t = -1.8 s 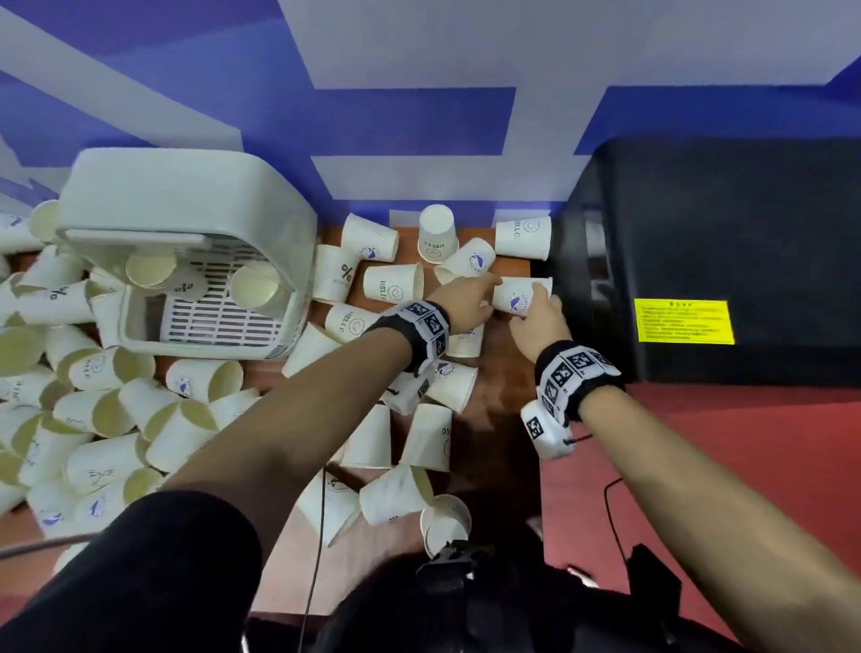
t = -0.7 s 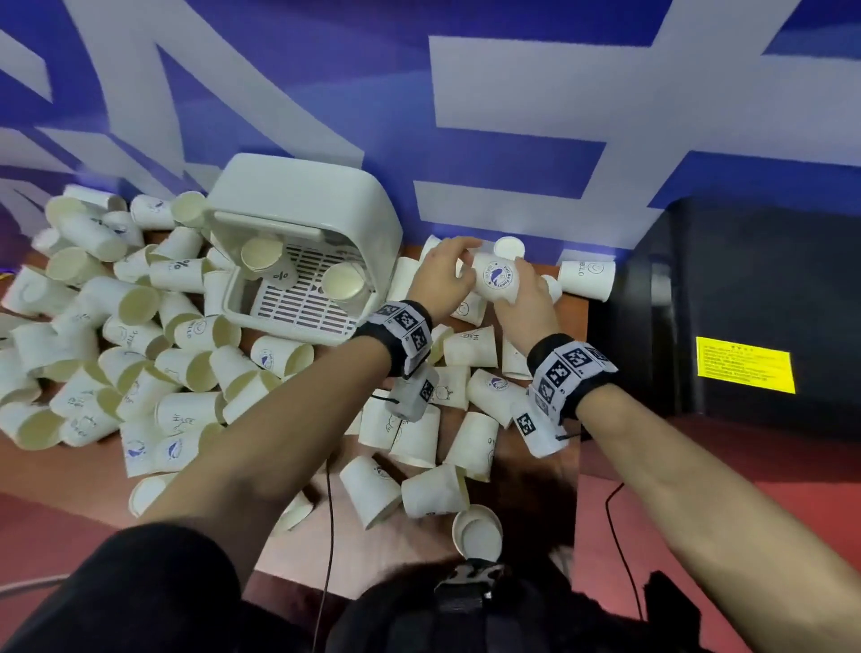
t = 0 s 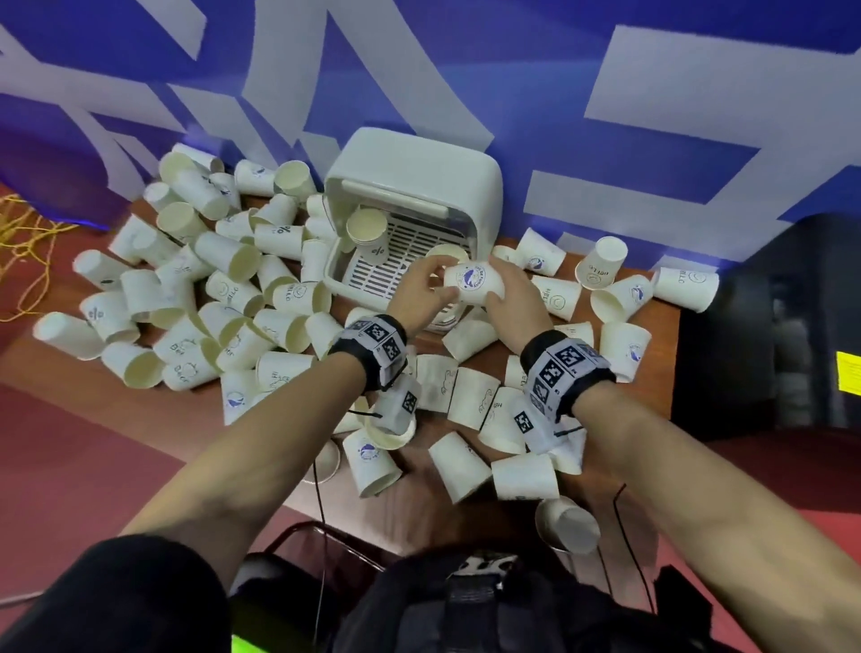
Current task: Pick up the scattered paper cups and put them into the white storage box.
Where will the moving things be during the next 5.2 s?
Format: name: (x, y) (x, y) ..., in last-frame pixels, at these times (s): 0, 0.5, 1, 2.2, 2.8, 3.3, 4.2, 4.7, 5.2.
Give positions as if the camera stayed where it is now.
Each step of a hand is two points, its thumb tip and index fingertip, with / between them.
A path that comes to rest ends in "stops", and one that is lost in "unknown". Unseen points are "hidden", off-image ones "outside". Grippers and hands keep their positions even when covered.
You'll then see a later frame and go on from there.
paper cup with blue logo: (474, 281) (450, 255) (449, 267) stops
HELLO paper cup: (569, 525) (569, 525) (569, 525) (569, 525) (569, 525) (569, 525) (603, 556) (609, 453) (551, 356)
left hand: (455, 292)/(454, 263) (415, 273)/(427, 246) (427, 259)/(438, 243) (488, 293)/(498, 272) (570, 351)/(579, 344) (595, 467)/(610, 449) (618, 598)/(607, 536) (633, 471)/(605, 419) (554, 375)/(532, 340)
right hand: (492, 293)/(492, 258) (446, 291)/(425, 260) (449, 296)/(433, 286) (540, 328)/(534, 309) (621, 317)/(607, 302) (634, 459)/(619, 445) (607, 591)/(604, 529) (621, 489)/(614, 429) (586, 381)/(588, 340)

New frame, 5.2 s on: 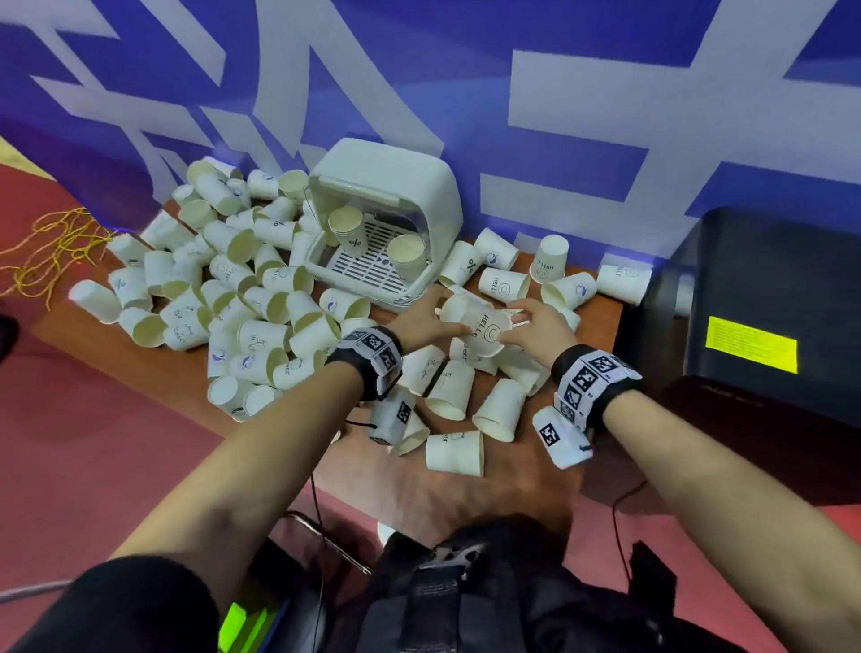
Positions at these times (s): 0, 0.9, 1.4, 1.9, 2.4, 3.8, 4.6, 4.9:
HELLO paper cup: (476, 322) (337, 252) (334, 249) (336, 256) stops
HELLO paper cup: (624, 280) (624, 280) (624, 280) (624, 280) (624, 280) (621, 280) (615, 270) (594, 254)
left hand: (468, 331)/(455, 304) (322, 258)/(315, 230) (320, 248)/(317, 221) (319, 250)/(321, 228) (364, 258)/(371, 261) (585, 278)/(593, 269) (597, 272)/(600, 245) (570, 253)/(572, 224)
right hand: (497, 338)/(506, 307) (341, 259)/(346, 235) (331, 256)/(336, 237) (335, 260)/(344, 245) (395, 280)/(401, 267) (612, 297)/(632, 284) (612, 281)/(643, 263) (589, 266)/(612, 243)

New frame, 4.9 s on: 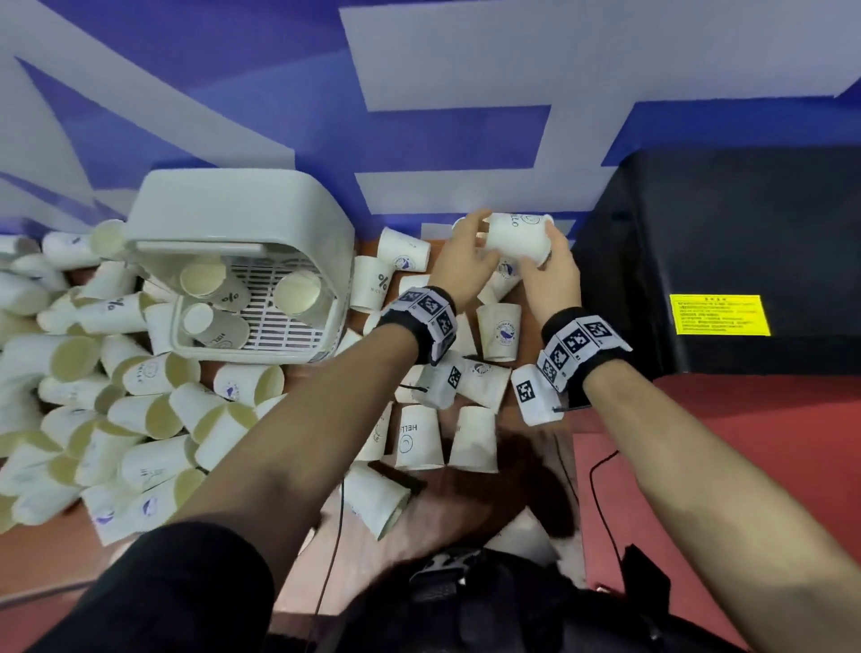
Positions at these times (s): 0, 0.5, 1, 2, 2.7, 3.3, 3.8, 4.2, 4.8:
HELLO paper cup: (518, 236) (398, 283) (265, 323) (190, 315) (216, 326) (204, 322) stops
left hand: (495, 251)/(486, 212) (367, 282)/(354, 244) (217, 314)/(214, 298) (178, 319)/(159, 289) (197, 331)/(188, 303) (219, 348)/(224, 316) (385, 438)/(393, 406) (500, 568)/(479, 508) (509, 558)/(489, 498)
right hand: (520, 258)/(536, 222) (409, 316)/(410, 277) (273, 350)/(270, 309) (180, 340)/(173, 307) (219, 353)/(197, 308) (282, 357)/(270, 337) (445, 429)/(438, 411) (517, 524)/(519, 498) (511, 515)/(491, 501)

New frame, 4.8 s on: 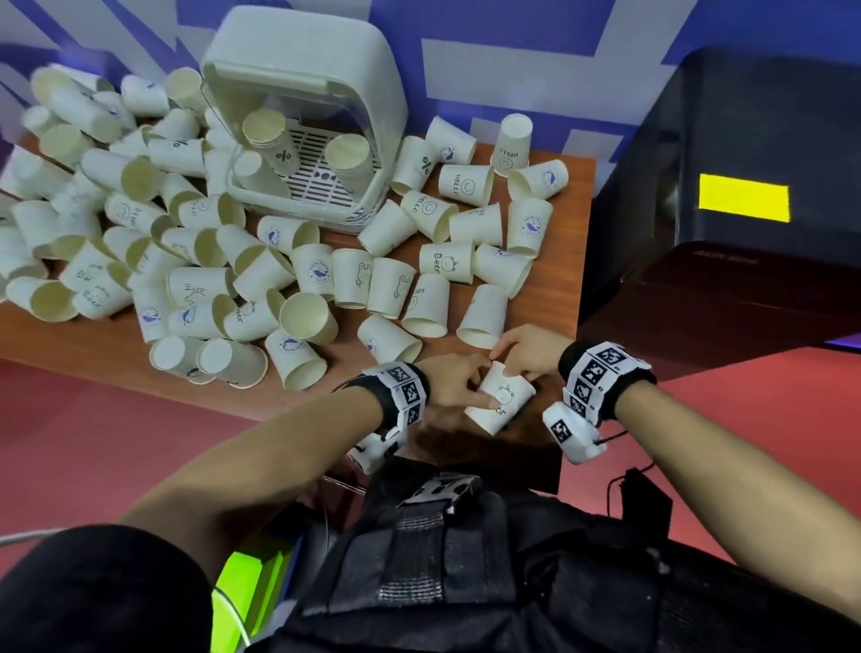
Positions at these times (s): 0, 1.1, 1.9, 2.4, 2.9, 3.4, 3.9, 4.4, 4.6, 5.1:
Beer paper cup: (499, 399) (343, 222) (289, 155) (289, 167) (310, 187) stops
HELLO paper cup: (483, 316) (483, 316) (483, 316) (483, 316) (483, 316) (483, 316) (483, 316) (485, 304) (482, 304) (479, 299)
left hand: (498, 403)/(489, 363) (324, 232)/(310, 210) (279, 178)/(271, 144) (279, 167)/(273, 130) (295, 195)/(299, 155) (315, 191)/(321, 149) (426, 259)/(438, 221) (481, 325)/(473, 287) (483, 324)/(466, 288) (488, 318)/(463, 275)
right hand: (507, 372)/(491, 361) (358, 205)/(353, 188) (299, 146)/(292, 145) (308, 155)/(302, 143) (317, 193)/(306, 176) (359, 193)/(347, 177) (487, 242)/(479, 234) (499, 302)/(500, 282) (489, 307)/(493, 276) (487, 298)/(490, 278)

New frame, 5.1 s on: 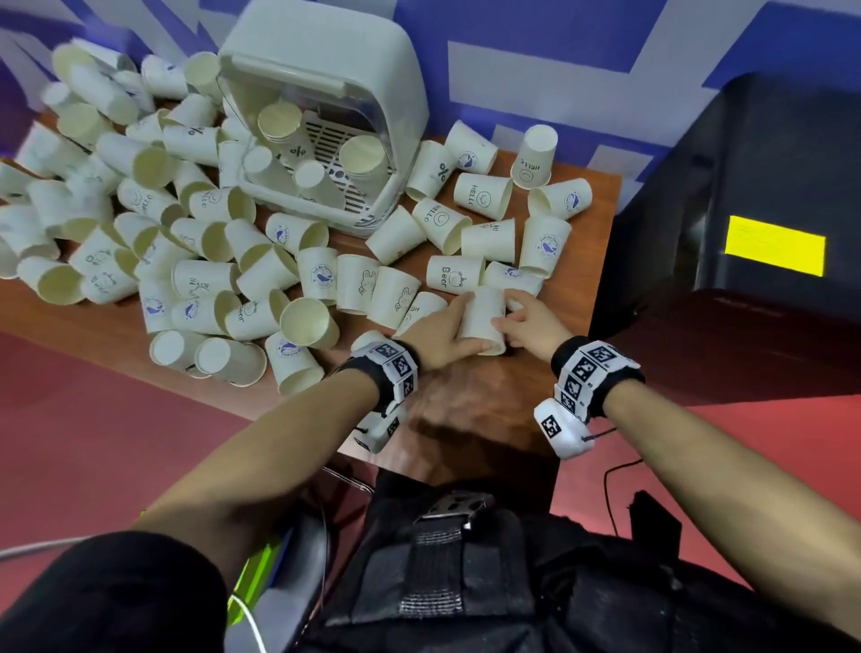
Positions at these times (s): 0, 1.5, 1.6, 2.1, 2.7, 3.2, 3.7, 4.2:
HELLO paper cup: (483, 320) (283, 170) (266, 157) (240, 141) (267, 161) stops
HELLO paper cup: (421, 312) (421, 312) (421, 312) (421, 312) (421, 312) (421, 312) (421, 312) (500, 331)
left hand: (490, 342)/(469, 293) (300, 192)/(279, 154) (284, 180)/(264, 142) (255, 155)/(225, 107) (274, 174)/(263, 133) (276, 166)/(264, 117) (423, 237)/(434, 205) (498, 350)/(488, 310)
right hand: (491, 320)/(497, 298) (295, 166)/(281, 137) (281, 155)/(267, 125) (256, 143)/(240, 121) (278, 167)/(278, 161) (312, 173)/(305, 157) (483, 240)/(479, 223) (521, 319)/(518, 312)

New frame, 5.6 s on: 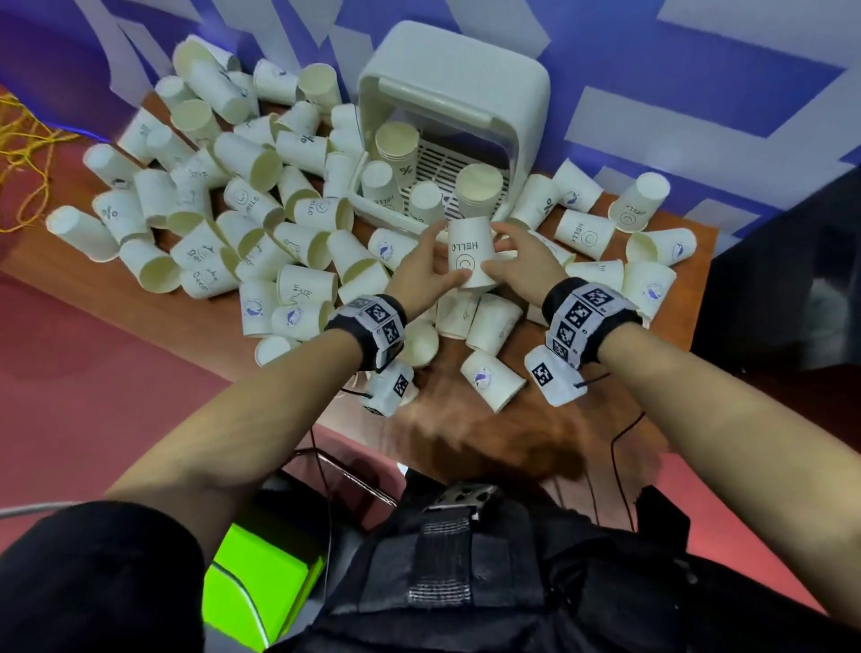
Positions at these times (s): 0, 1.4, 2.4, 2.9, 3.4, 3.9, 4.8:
HELLO paper cup: (471, 250) (378, 178) (385, 184) stops
paper cup with blue logo: (619, 322) (619, 322) (619, 322) (619, 322) (615, 339) (627, 344) (538, 258)
left hand: (465, 272)/(442, 224) (380, 191)/(371, 157) (445, 212)/(449, 178) (576, 299)/(589, 272) (606, 355)/(611, 310) (624, 371)/(624, 309) (539, 286)/(532, 225)
right hand: (484, 264)/(491, 225) (385, 183)/(384, 159) (489, 233)/(479, 218) (627, 302)/(621, 284) (638, 335)/(632, 317) (622, 339)/(620, 325) (544, 257)/(546, 240)

